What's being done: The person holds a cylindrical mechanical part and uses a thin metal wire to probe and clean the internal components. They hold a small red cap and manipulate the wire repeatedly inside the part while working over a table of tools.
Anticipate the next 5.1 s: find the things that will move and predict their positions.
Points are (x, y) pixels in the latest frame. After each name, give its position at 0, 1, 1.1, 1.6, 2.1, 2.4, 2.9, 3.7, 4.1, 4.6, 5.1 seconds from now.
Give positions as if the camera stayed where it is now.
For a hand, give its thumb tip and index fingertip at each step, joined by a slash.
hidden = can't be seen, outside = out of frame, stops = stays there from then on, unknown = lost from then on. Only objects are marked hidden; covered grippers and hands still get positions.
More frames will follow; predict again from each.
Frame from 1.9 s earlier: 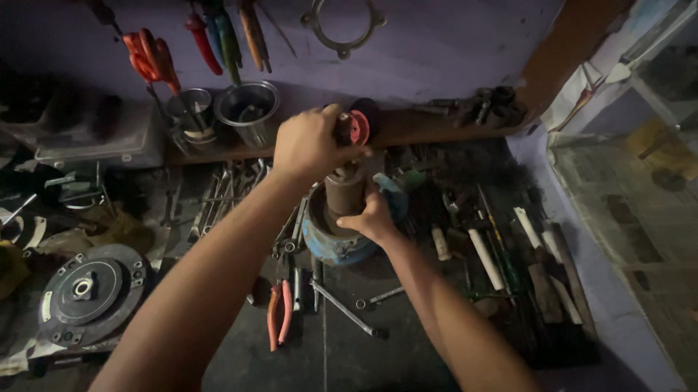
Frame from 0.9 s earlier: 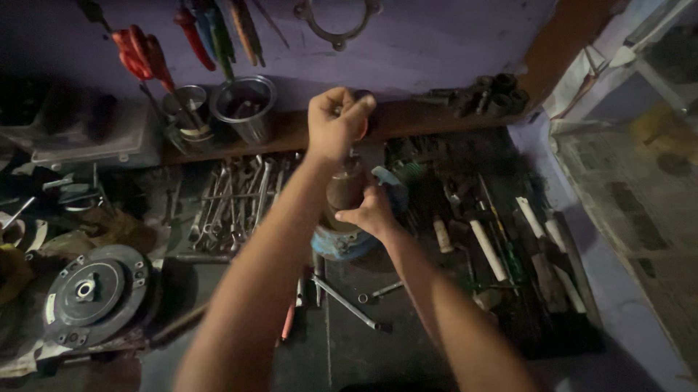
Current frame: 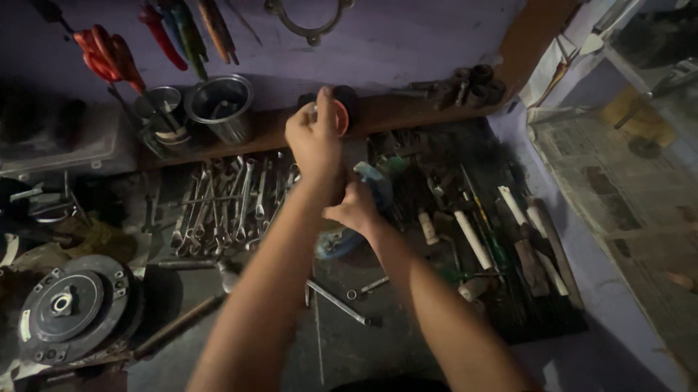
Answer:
small brown sandpaper piece: hidden (343, 188) (343, 186) (327, 190) (323, 195) (324, 195) (323, 195) (322, 194) (325, 204) (328, 203) (325, 197)
left hand: (327, 98)/(330, 125) (336, 122)/(324, 114) (338, 121)/(326, 112) (339, 122)/(327, 111) (333, 121)/(322, 113) (332, 123)/(322, 111) (335, 122)/(323, 111) (336, 121)/(324, 111) (336, 118)/(323, 114) (335, 114)/(321, 115) (331, 124)/(323, 131)
right hand: (317, 209)/(332, 168) (318, 210)/(333, 164) (321, 207)/(334, 162) (321, 212)/(322, 174) (316, 187)/(325, 152) (326, 197)/(336, 159) (321, 199)/(341, 145) (327, 179)/(344, 129) (303, 198)/(342, 148) (319, 195)/(344, 139) (317, 198)/(342, 146)

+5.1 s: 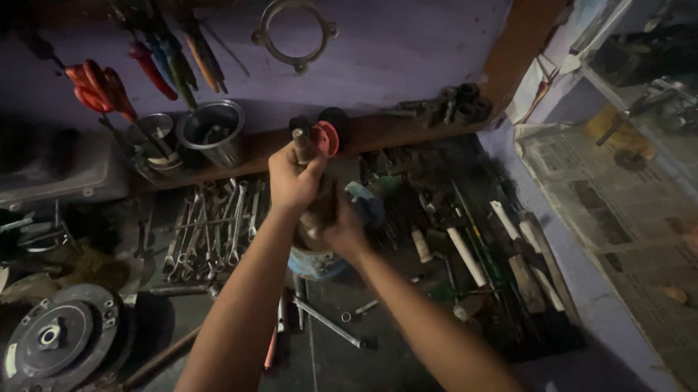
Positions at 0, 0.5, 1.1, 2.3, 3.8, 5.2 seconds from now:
cylindrical metal rotor with shaft: (317, 205) (318, 197) (327, 178) (325, 171) (302, 182) (302, 182)
long thin abrasive strip: hidden hidden hidden (437, 188) (357, 148) (377, 182)
small brown sandpaper piece: (317, 223) (357, 241) (397, 259) stops
left hand: (321, 152)/(313, 159) (324, 161)/(320, 158) (334, 169)/(325, 165) (327, 160)/(317, 159) (362, 170)/(356, 173) (370, 200)/(367, 209)
right hand: (310, 225)/(333, 172) (417, 217)/(414, 202) (452, 184)/(464, 181) (440, 169)/(446, 156) (363, 161)/(364, 159) (402, 187)/(375, 153)

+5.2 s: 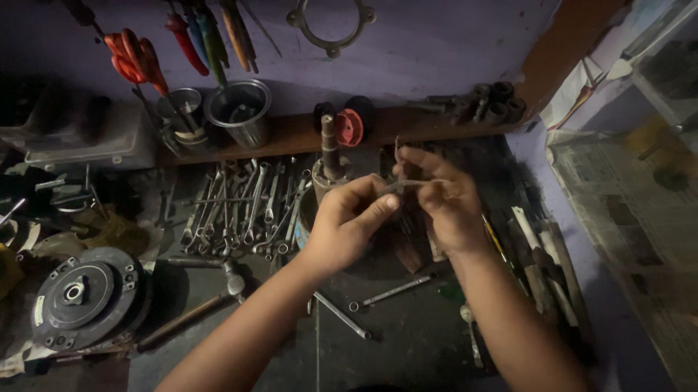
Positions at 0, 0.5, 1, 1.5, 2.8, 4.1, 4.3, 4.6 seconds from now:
cylindrical metal rotor with shaft: (330, 179) (330, 179) (330, 179) (330, 179) (330, 179) (334, 196) stops
long thin abrasive strip: (404, 183) (416, 193) (396, 182) (389, 188) (398, 161) (375, 173) (381, 167) (378, 163)
left hand: (394, 200)/(390, 208) (415, 209)/(412, 221) (413, 215)/(397, 212) (399, 232)/(352, 241) (349, 157)/(326, 118) (342, 145)/(332, 134) (341, 145)/(337, 130) (341, 143)/(338, 125)
right hand: (430, 193)/(405, 152) (451, 195)/(421, 166) (420, 173)/(403, 161) (439, 195)/(424, 164) (437, 205)/(428, 180) (402, 196)/(405, 181) (411, 189)/(411, 173) (404, 185)/(404, 169)

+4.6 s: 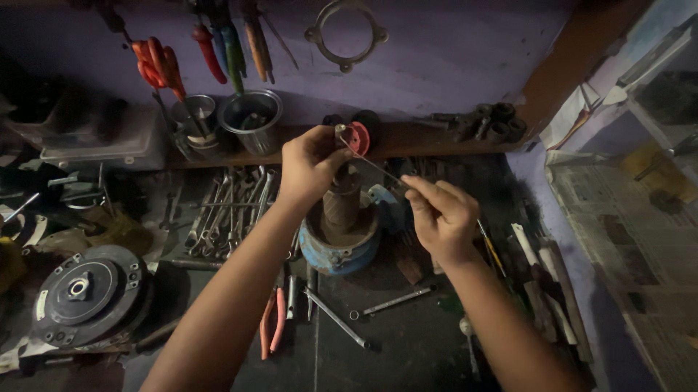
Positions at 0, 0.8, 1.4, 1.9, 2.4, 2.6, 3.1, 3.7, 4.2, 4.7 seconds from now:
long thin abrasive strip: (382, 170) (379, 150) (378, 104) (367, 68) (402, 118) (420, 132) (364, 194) (374, 228) (592, 222) (600, 212)
left hand: (348, 151)/(345, 135) (358, 133)/(358, 149) (357, 139)/(360, 149) (353, 138)/(358, 143) (357, 133)/(361, 139) (356, 134)/(357, 149) (360, 135)/(357, 154) (357, 133)/(360, 143) (360, 134)/(355, 152) (360, 136)/(360, 151)
right hand: (406, 190)/(406, 175) (409, 152)/(402, 143) (358, 55)/(392, 9) (377, 81)/(377, 18) (422, 138)/(364, 130) (430, 170)/(384, 165) (375, 269)/(365, 250) (327, 336)/(365, 317) (525, 202)/(539, 202) (431, 267)/(430, 246)

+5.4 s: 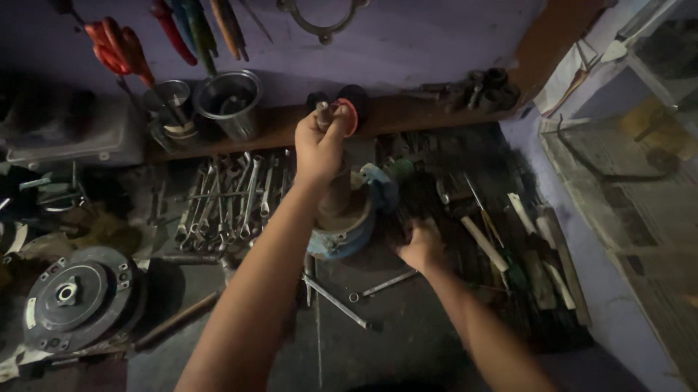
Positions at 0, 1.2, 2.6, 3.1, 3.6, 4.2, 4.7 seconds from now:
small brown sandpaper piece: (400, 238) (362, 174) (353, 173) (353, 177) (349, 185) (327, 194) (328, 193)
left hand: (343, 109)/(345, 123) (347, 113)/(344, 128) (352, 112)/(339, 138) (351, 115)/(343, 136) (351, 120)/(345, 131) stops
right hand: (396, 245)/(408, 228) (355, 177)/(351, 166) (365, 172)/(362, 167) (359, 174)/(367, 159) (372, 179)/(359, 158) (339, 191)/(344, 165) (345, 190)/(351, 163)

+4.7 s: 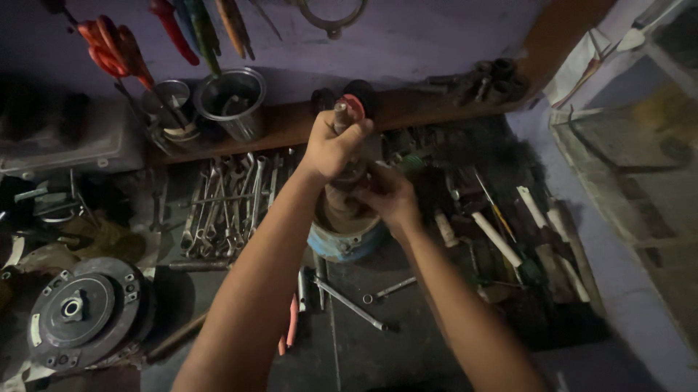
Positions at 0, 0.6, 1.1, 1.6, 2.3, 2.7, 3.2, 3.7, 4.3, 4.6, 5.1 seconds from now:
left hand: (365, 124)/(357, 135) (361, 118)/(359, 131) (355, 114)/(349, 130) (366, 127)/(357, 142) (370, 109)/(358, 120) (384, 116)/(357, 124) (387, 115)/(354, 131) (325, 74)/(347, 98) (315, 89)/(326, 112) (368, 98)/(352, 132) (368, 119)/(359, 127)
right hand: (357, 191)/(363, 163) (345, 197)/(356, 161) (347, 200)/(350, 173) (343, 209)/(340, 162) (333, 213)/(342, 171) (331, 213)/(338, 175) (330, 215)/(342, 167) (328, 214)/(345, 166) (329, 218)/(341, 172) (332, 214)/(342, 171) (330, 217)/(350, 174)

